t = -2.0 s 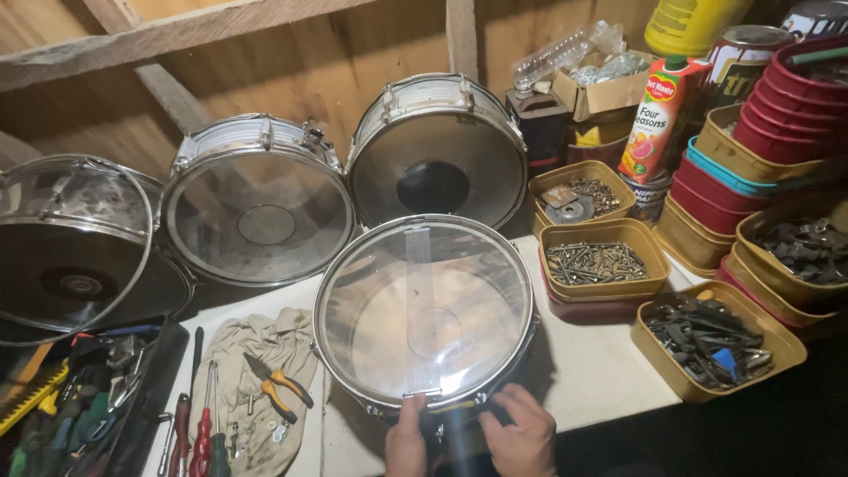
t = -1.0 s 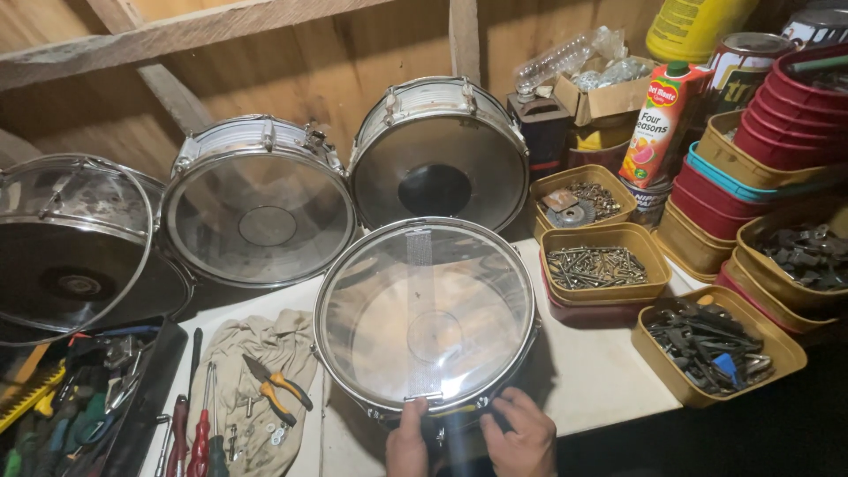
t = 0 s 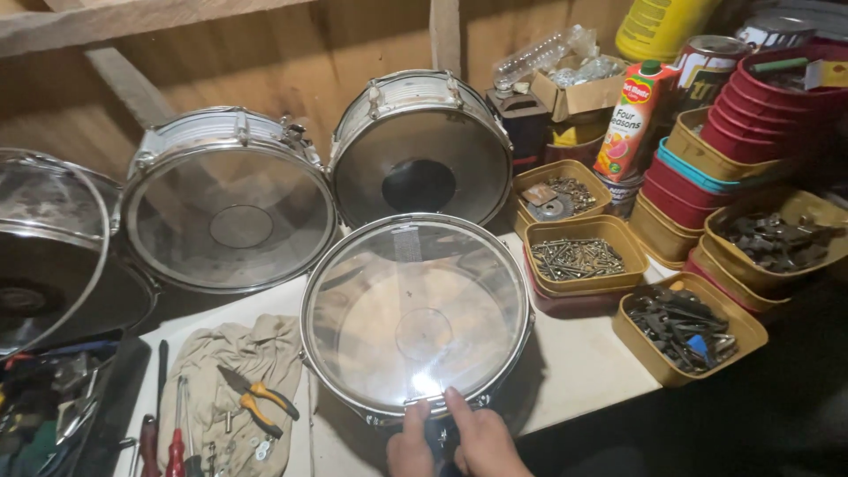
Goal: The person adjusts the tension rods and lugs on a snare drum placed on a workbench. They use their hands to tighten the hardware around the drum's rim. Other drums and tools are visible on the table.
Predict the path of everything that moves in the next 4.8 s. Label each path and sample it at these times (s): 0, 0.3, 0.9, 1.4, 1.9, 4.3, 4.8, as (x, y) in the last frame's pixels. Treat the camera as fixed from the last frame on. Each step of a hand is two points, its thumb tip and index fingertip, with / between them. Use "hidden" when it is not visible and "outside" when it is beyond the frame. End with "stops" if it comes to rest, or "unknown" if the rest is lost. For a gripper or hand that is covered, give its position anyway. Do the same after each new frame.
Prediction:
snare drum with clear head: (416, 319) (413, 316) (413, 315) (433, 318) (440, 315) hidden hidden
small metal tension rod: (212, 457) (212, 457) (212, 457) hidden hidden (523, 285) hidden
left hand: (424, 404)/(442, 428) (424, 403)/(439, 435) (421, 400)/(440, 441) outside (197, 467)/(210, 459) (535, 312)/(530, 312) (542, 316)/(526, 296)
right hand: (447, 388)/(457, 455) (448, 390)/(462, 430) (450, 388)/(461, 430) (467, 447)/(461, 405) (470, 440)/(468, 393) unknown

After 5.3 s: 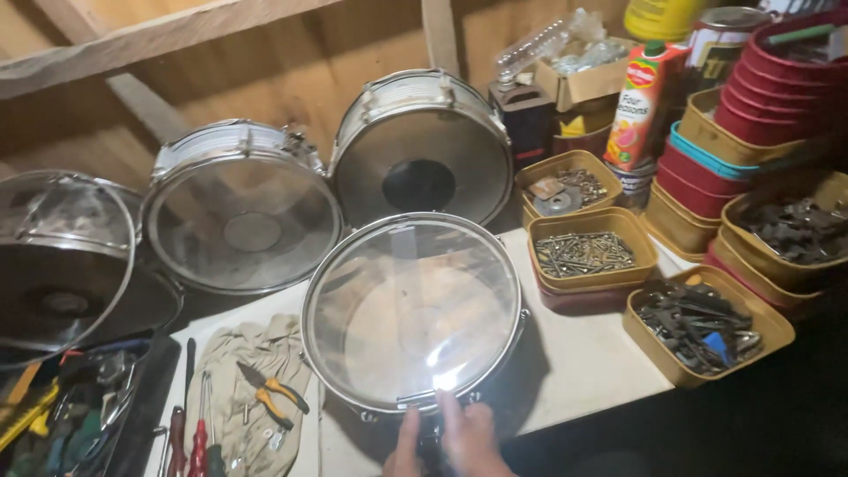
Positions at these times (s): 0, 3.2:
snare drum with clear head: (412, 315) (432, 331)
left hand: (418, 423)/(408, 404) (339, 397)/(351, 403)
right hand: (441, 393)/(441, 439) (494, 447)/(502, 435)

